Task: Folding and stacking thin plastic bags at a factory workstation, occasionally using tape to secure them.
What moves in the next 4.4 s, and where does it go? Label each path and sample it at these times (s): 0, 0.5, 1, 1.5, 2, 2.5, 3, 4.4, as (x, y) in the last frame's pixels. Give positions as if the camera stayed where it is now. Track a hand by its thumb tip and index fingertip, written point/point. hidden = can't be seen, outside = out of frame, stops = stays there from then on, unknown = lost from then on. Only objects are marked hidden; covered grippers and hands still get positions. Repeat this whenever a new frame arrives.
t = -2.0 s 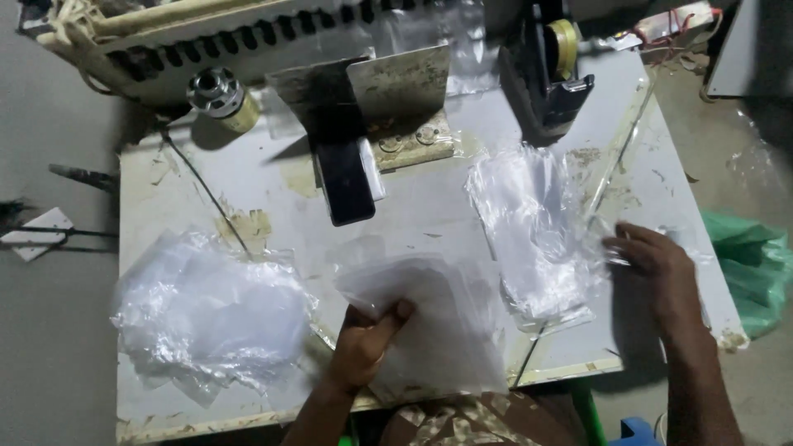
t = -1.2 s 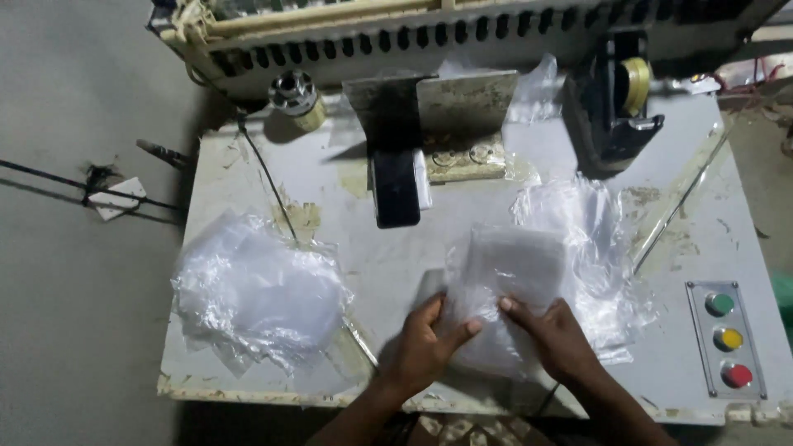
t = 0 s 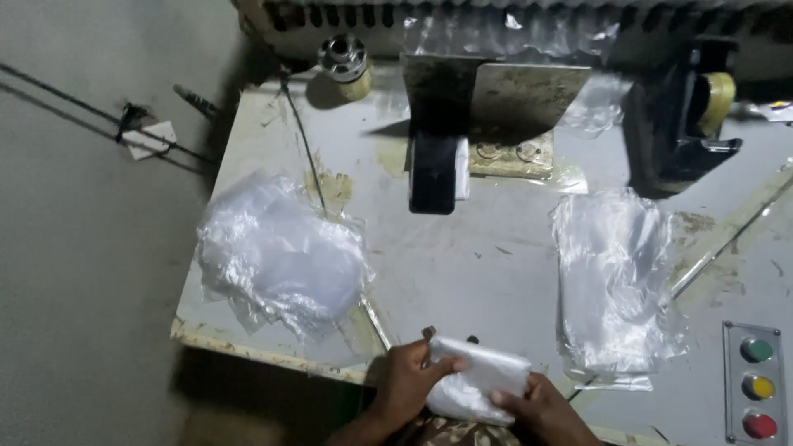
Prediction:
stack of clear plastic bags: (477, 380) (492, 308) (539, 287) (487, 338) (514, 278) (480, 302) (495, 312) (491, 382)
single clear plastic bag: hidden hidden (298, 260) (425, 332) (480, 254) (476, 297) (497, 312) (491, 382)
left hand: (464, 359)/(445, 366) (443, 296)/(449, 258) (324, 270)/(326, 273) (453, 341)/(467, 325) (498, 306)/(504, 286) (517, 349)/(520, 319) (485, 327)/(476, 269) (482, 351)/(487, 341)
right hand: (495, 394)/(477, 363) (489, 347)/(499, 300) (531, 312)/(528, 309) (503, 344)/(494, 323) (525, 305)/(524, 273) (506, 309)/(498, 325) (539, 304)/(547, 268) (527, 365)/(511, 354)

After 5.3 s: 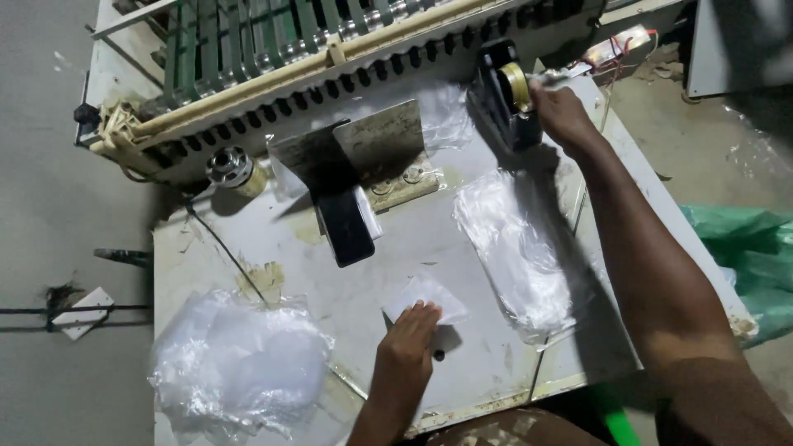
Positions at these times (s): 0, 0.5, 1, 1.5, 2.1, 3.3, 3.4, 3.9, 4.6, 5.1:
stack of clear plastic bags: (425, 306) (437, 293) (477, 298) (571, 282) stops
stack of clear plastic bags: (518, 254) (518, 254) (518, 254) (510, 241) (506, 340) (460, 377) (487, 327) (460, 352) (444, 379) (451, 323)
single clear plastic bag: (425, 306) (437, 293) (477, 298) (571, 282) stops
single clear plastic bag: hidden hidden hidden hidden hidden hidden hidden hidden (401, 352) (391, 310)
left hand: (425, 333)/(438, 307) (442, 322)/(449, 298) (470, 318)/(483, 297) (477, 256)/(458, 247) (461, 330)/(458, 317) (433, 363)/(402, 370) (417, 356)/(391, 320) (323, 363)/(317, 343) (433, 379)/(442, 353) (401, 344)/(399, 316)
right hand: (531, 83)/(535, 116) (538, 154)/(537, 162) (495, 317)/(509, 309) (518, 240)/(544, 217) (521, 332)/(501, 302) (471, 374)/(462, 375) (485, 353)/(472, 348) (444, 369)/(434, 347) (446, 382)/(440, 369) (450, 319)/(433, 305)

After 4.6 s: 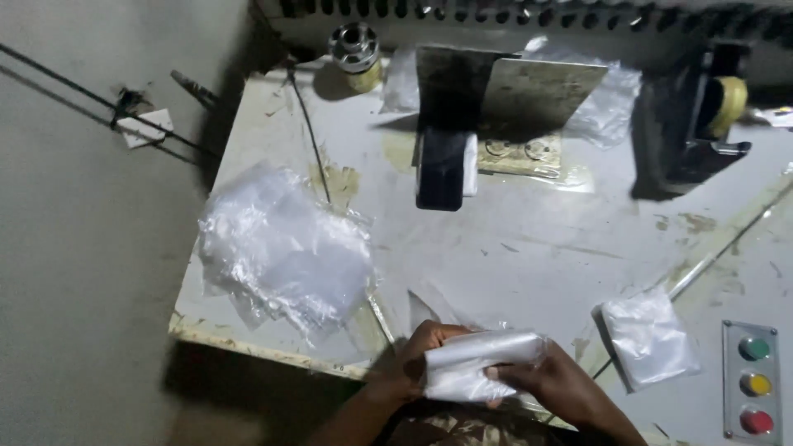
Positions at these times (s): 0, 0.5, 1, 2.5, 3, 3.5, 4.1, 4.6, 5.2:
stack of clear plastic bags: (481, 364) (542, 329) (486, 304) (513, 346) (513, 386) (525, 324) (539, 293) (566, 294) (623, 352)
single clear plastic bag: (452, 320) (487, 284) (476, 297) (509, 342) (506, 385) (515, 321) (529, 290) (556, 293) (615, 350)
left hand: (478, 362)/(490, 340) (488, 324)/(494, 295) (539, 367)/(563, 358) (502, 335)/(501, 313) (504, 354)/(504, 345) (512, 302)/(524, 304) (499, 315)/(537, 308) (550, 319)/(570, 318) (618, 326)/(630, 329)
right hand: (489, 371)/(481, 353) (543, 324)/(531, 300) (522, 325)/(516, 316) (524, 336)/(519, 312) (520, 373)/(507, 355) (549, 299)/(550, 279) (726, 120)/(717, 132) (623, 258)/(622, 241) (624, 355)/(625, 336)

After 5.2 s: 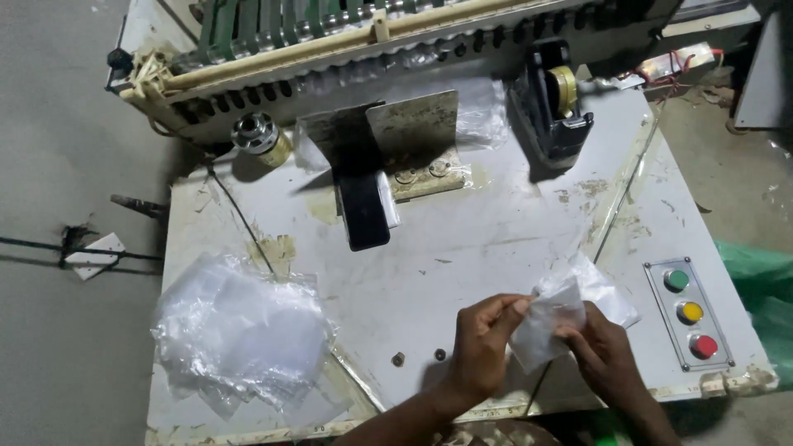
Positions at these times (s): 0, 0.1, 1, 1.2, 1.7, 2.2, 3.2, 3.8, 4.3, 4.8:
stack of clear plastic bags: (600, 292) (600, 292) outside hidden hidden hidden hidden hidden hidden hidden
stack of clear plastic bags: (548, 325) (564, 316) outside hidden hidden hidden hidden hidden hidden hidden
single clear plastic bag: (600, 292) (600, 292) outside hidden hidden hidden hidden hidden hidden hidden
single clear plastic bag: (548, 325) (564, 316) outside hidden hidden hidden hidden hidden hidden hidden
left hand: (525, 303)/(542, 302) (531, 291)/(531, 270) (483, 256)/(480, 238) (462, 242)/(457, 223) (453, 244)/(452, 227) stops
right hand: (565, 326)/(565, 307) (581, 324)/(575, 317) outside (764, 333)/(778, 333) (613, 197)/(611, 183) (491, 66)/(471, 99) (508, 102)/(481, 107) (508, 107)/(480, 107) (507, 108)/(478, 109) (514, 96)/(479, 113)

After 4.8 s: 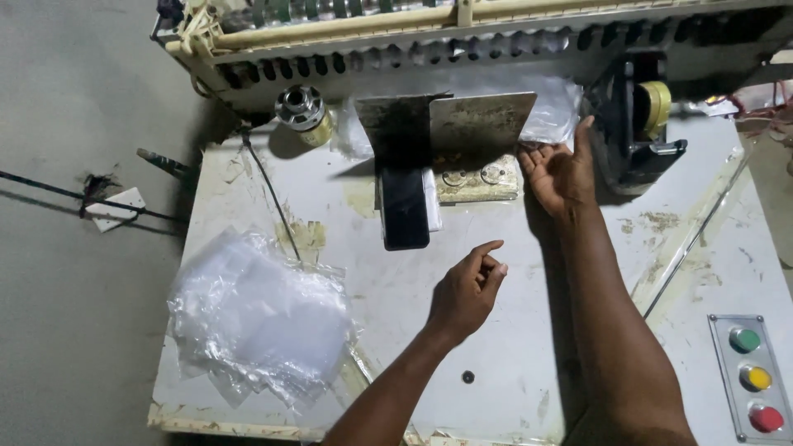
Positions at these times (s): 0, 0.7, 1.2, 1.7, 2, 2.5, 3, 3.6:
stack of clear plastic bags: (546, 114) (578, 126) (641, 298) (427, 414) (398, 399) (439, 311) (501, 323) outside
stack of clear plastic bags: (351, 129) (461, 154) (564, 177) (563, 314) (549, 380) (617, 295) stops
left hand: (501, 268)/(500, 246) (526, 281)/(515, 253) (605, 274)/(606, 271) (442, 398)/(412, 410) (418, 367)/(419, 364) (421, 317)/(422, 318) (483, 322)/(478, 310) outside
right hand: (591, 116)/(541, 126) (578, 140)/(581, 136) (688, 362)/(684, 335) (509, 368)/(486, 306) (511, 368)/(513, 366) (619, 270)/(652, 260) (507, 324)/(517, 315) outside

